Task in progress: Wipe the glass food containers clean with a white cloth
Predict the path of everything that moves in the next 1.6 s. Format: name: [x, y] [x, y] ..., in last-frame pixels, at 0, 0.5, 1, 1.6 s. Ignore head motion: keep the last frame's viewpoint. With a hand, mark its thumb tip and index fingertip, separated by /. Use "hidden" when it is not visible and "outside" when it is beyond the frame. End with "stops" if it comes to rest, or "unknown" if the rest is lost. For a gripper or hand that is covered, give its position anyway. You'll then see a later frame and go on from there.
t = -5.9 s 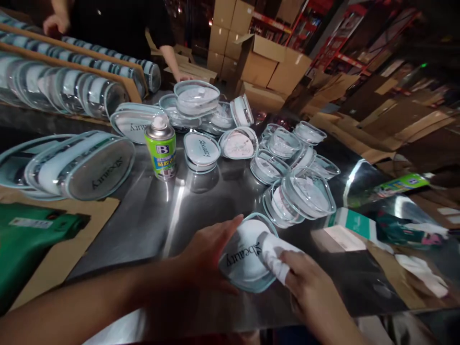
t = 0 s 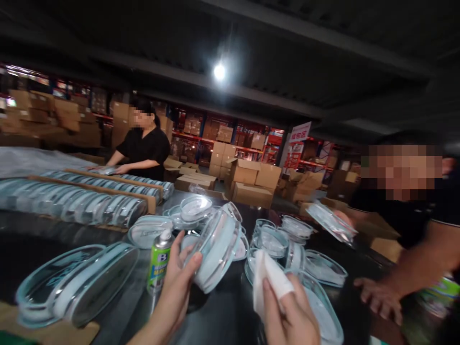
clear oval container with pale blue trim: [215, 247] [222, 246] [261, 229] hidden
white cloth: [269, 283] [286, 289] [304, 295] [350, 279]
left hand: [196, 247]/[182, 232] [208, 244]/[191, 233] [258, 227]/[231, 214] unknown

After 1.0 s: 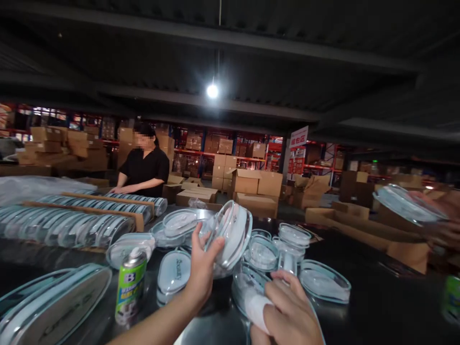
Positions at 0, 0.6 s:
white cloth: [257, 309] [322, 288]
right hand: [265, 307]/[269, 336] [326, 295]/[334, 314]

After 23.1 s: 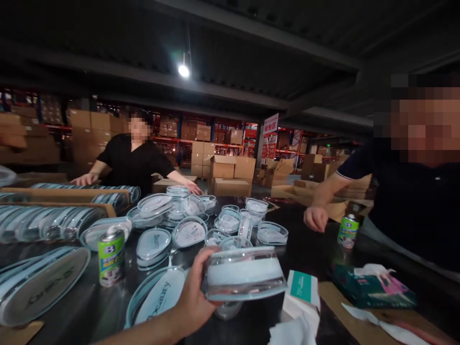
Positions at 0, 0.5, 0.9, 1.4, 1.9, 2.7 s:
clear oval container with pale blue trim: [244, 274] [218, 279] [212, 276] [203, 286] stops
white cloth: hidden hidden hidden [248, 294] [244, 290] [238, 284]
left hand: [226, 288]/[214, 250] [204, 289]/[201, 260] [205, 295]/[208, 273] [198, 303]/[195, 275] [196, 296]/[190, 273] [192, 301]/[192, 280]

